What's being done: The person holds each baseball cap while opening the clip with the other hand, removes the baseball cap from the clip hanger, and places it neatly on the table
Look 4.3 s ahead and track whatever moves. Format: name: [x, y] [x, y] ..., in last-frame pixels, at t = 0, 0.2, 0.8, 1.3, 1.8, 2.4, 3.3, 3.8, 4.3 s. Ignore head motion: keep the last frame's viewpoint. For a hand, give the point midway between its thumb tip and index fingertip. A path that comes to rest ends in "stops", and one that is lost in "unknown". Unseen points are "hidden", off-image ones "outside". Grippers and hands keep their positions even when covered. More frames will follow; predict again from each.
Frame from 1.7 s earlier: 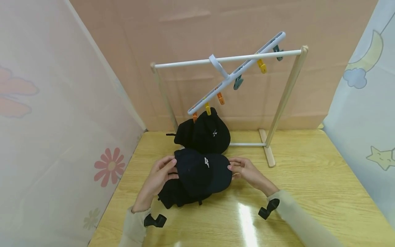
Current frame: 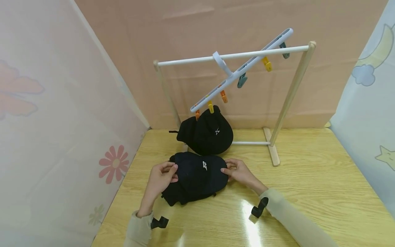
left hand: [179, 167] [180, 169] [181, 171] [181, 172] [180, 170] [186, 159] [200, 137] [203, 130] unknown
right hand: [225, 167] [225, 168] [226, 170] [226, 172] [227, 168] [230, 149] [221, 113] [215, 105] unknown

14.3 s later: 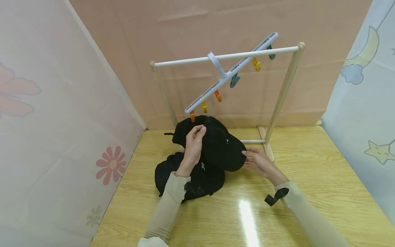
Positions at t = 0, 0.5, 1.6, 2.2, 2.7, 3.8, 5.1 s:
black baseball cap with small X logo: [222, 145] [224, 147] [223, 153] [220, 158] [218, 160] [213, 164] [212, 170]
left hand: [209, 127] [211, 132] [205, 141] [201, 147] [199, 149] [194, 156] [195, 164]
right hand: [245, 152] [247, 150] [248, 150] [243, 155] [243, 154] [237, 158] [233, 162]

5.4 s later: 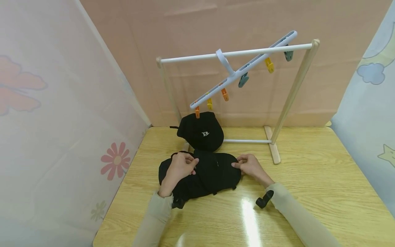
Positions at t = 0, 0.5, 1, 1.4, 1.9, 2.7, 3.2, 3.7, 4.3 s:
left hand: [200, 164] [200, 164] [198, 162] [197, 156] [193, 144] [189, 127] [189, 119] [194, 116] [195, 116]
right hand: [237, 164] [238, 165] [237, 159] [232, 150] [222, 136] [210, 123] [205, 116] [200, 110] [199, 109]

